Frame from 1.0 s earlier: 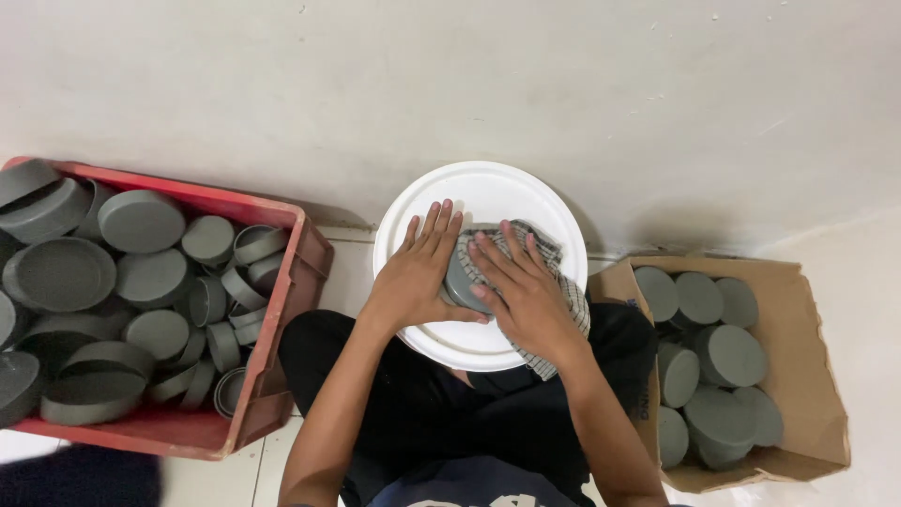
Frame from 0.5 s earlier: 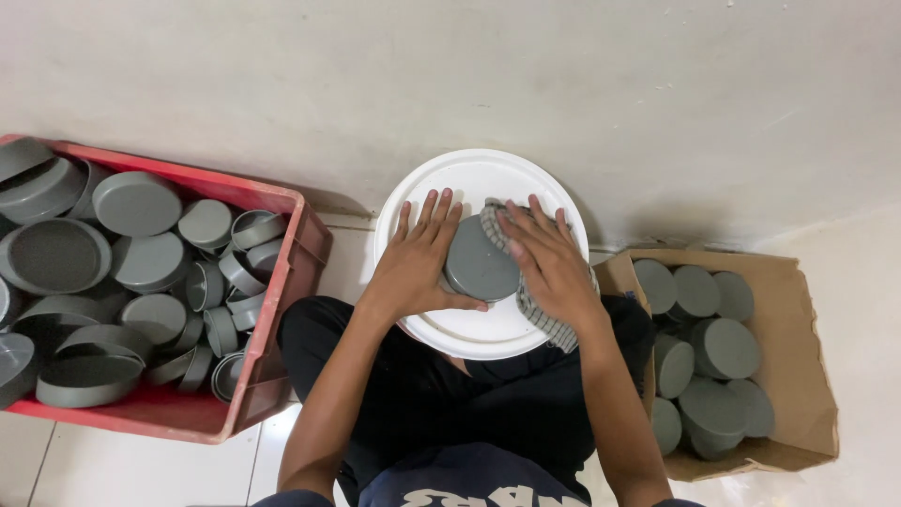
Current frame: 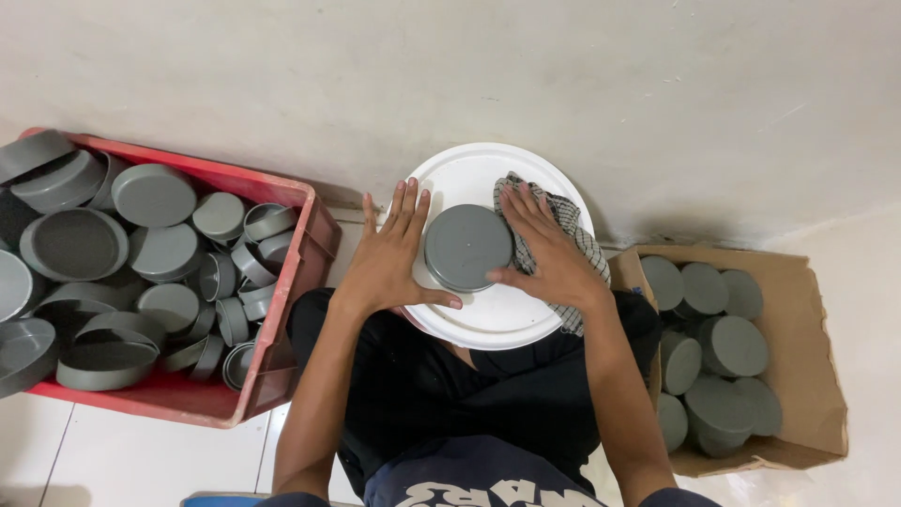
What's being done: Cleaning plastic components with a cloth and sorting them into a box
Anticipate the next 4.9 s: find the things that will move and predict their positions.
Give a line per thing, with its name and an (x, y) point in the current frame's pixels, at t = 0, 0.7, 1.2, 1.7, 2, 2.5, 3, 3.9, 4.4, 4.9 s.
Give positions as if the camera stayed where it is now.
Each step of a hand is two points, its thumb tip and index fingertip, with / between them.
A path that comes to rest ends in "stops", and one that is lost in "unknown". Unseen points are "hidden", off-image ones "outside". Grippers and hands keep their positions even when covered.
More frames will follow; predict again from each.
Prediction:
round gray plastic cap: (467, 248) (530, 243) (761, 296) (781, 312) (729, 290) (683, 280) (674, 277) (674, 277) (674, 277) hidden
left hand: (463, 312)/(428, 193) (516, 311)/(499, 175) (724, 352)/(760, 228) (753, 348)/(788, 261) (704, 318)/(733, 248) (673, 312)/(697, 237) (688, 286)/(683, 231) (741, 329)/(761, 232) (368, 287)/(311, 180) (229, 277)/(167, 219)
right hand: (486, 274)/(498, 197) (535, 311)/(585, 190) (752, 364)/(867, 280) (785, 360)/(862, 308) (735, 329)/(794, 286) (690, 312)/(727, 275) (678, 305)/(714, 271) (678, 279)/(757, 237) (316, 270)/(315, 184) (248, 266)/(203, 213)

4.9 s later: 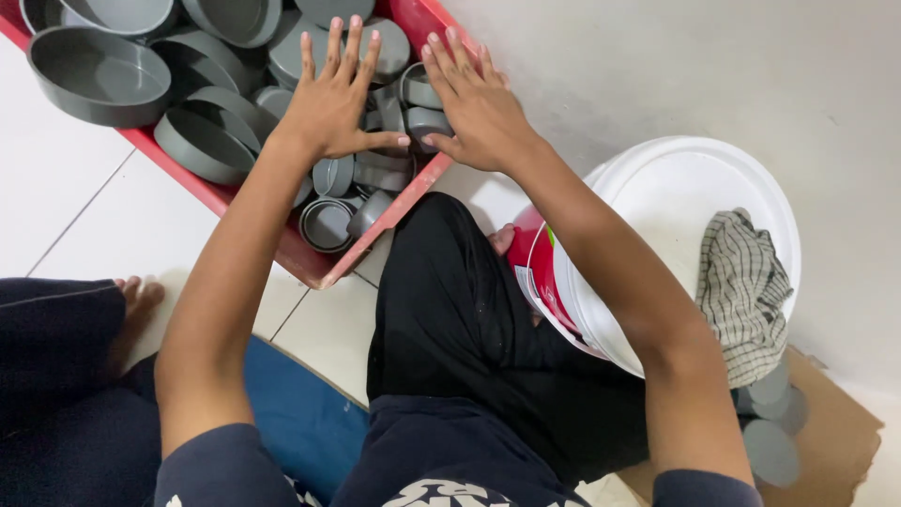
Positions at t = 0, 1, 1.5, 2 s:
round gray plastic cap: (335, 7) outside outside (384, 4)
left hand: (409, 145)/(377, 34) outside unknown
right hand: (425, 141)/(424, 52) (382, 15)/outside unknown

